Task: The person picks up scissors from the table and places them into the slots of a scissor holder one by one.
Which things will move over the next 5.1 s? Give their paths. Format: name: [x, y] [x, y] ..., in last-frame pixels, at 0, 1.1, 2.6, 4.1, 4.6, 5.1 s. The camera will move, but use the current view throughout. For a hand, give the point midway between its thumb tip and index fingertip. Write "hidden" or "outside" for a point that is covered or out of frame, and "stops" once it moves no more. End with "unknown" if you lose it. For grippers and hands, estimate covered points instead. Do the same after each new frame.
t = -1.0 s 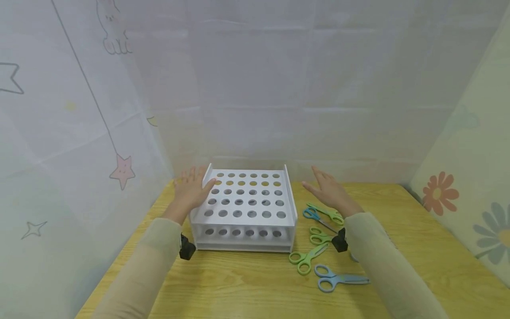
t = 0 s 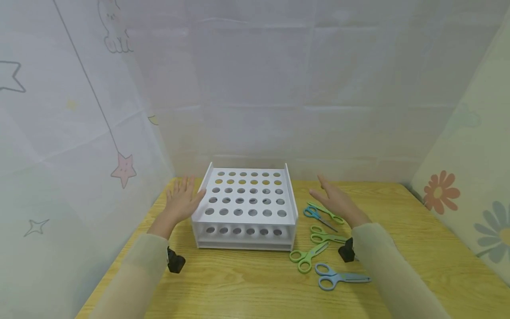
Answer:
green scissors: [329, 237] [329, 237] [328, 236] [332, 223] [337, 222] [339, 218]
left hand: [202, 183] [204, 194] stops
right hand: [321, 183] [318, 212] [320, 229] [326, 217] [331, 211] [334, 207]

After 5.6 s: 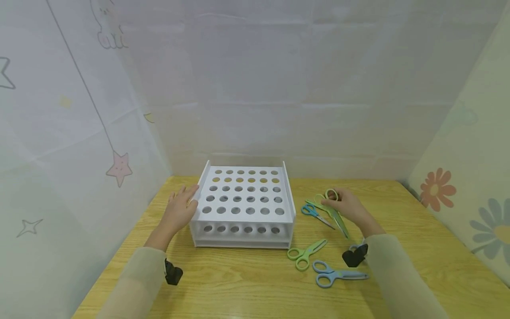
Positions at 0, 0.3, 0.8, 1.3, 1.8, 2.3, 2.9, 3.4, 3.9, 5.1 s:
green scissors: [335, 211] [332, 206] [326, 196] [319, 190] [311, 186] [302, 182] [295, 181] [291, 184] [286, 189] [282, 201]
right hand: [335, 202] [335, 197] [328, 188] [321, 181] [309, 174] [304, 170] [299, 168] [295, 172] [291, 178] [288, 191]

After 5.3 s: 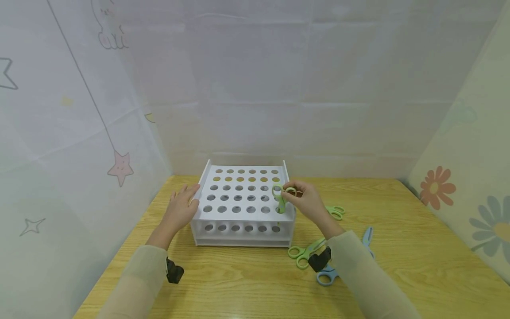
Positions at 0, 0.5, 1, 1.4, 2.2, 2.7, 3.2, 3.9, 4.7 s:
right hand: [288, 193] [287, 197] [284, 200] [285, 200] [293, 195] [302, 194] [308, 199] [313, 211] [315, 223]

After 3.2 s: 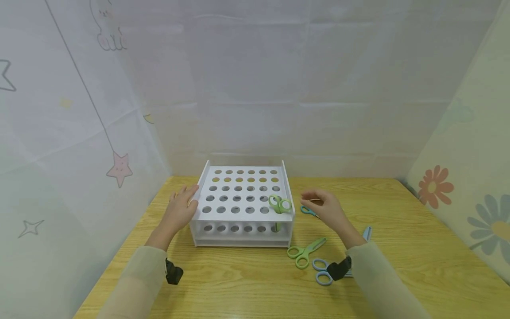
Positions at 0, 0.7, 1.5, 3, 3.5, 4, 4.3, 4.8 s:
right hand: [307, 199] [312, 211] [315, 223] [314, 245] [314, 249] [314, 252] [316, 253] [319, 256]

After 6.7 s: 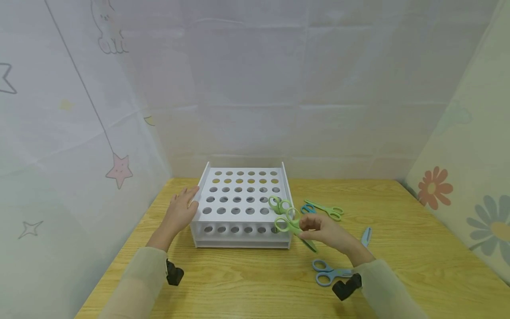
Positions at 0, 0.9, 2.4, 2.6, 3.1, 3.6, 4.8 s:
green scissors: [296, 229] [293, 228] [282, 206] [280, 204] [278, 199] [275, 193] [270, 195]
right hand: [306, 234] [300, 227] [287, 192] [285, 190] [283, 185] [283, 181] [277, 185]

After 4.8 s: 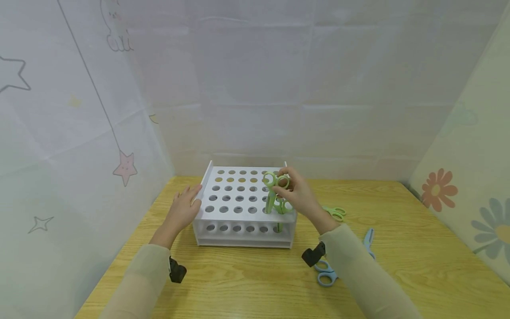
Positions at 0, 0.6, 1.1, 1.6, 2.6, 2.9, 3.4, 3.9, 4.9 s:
green scissors: [273, 194] [271, 197] [269, 199] [268, 201] [266, 207] stops
right hand: [280, 184] [277, 188] [274, 192] [272, 194] [271, 199] [271, 200] [274, 198] [280, 193] [304, 184]

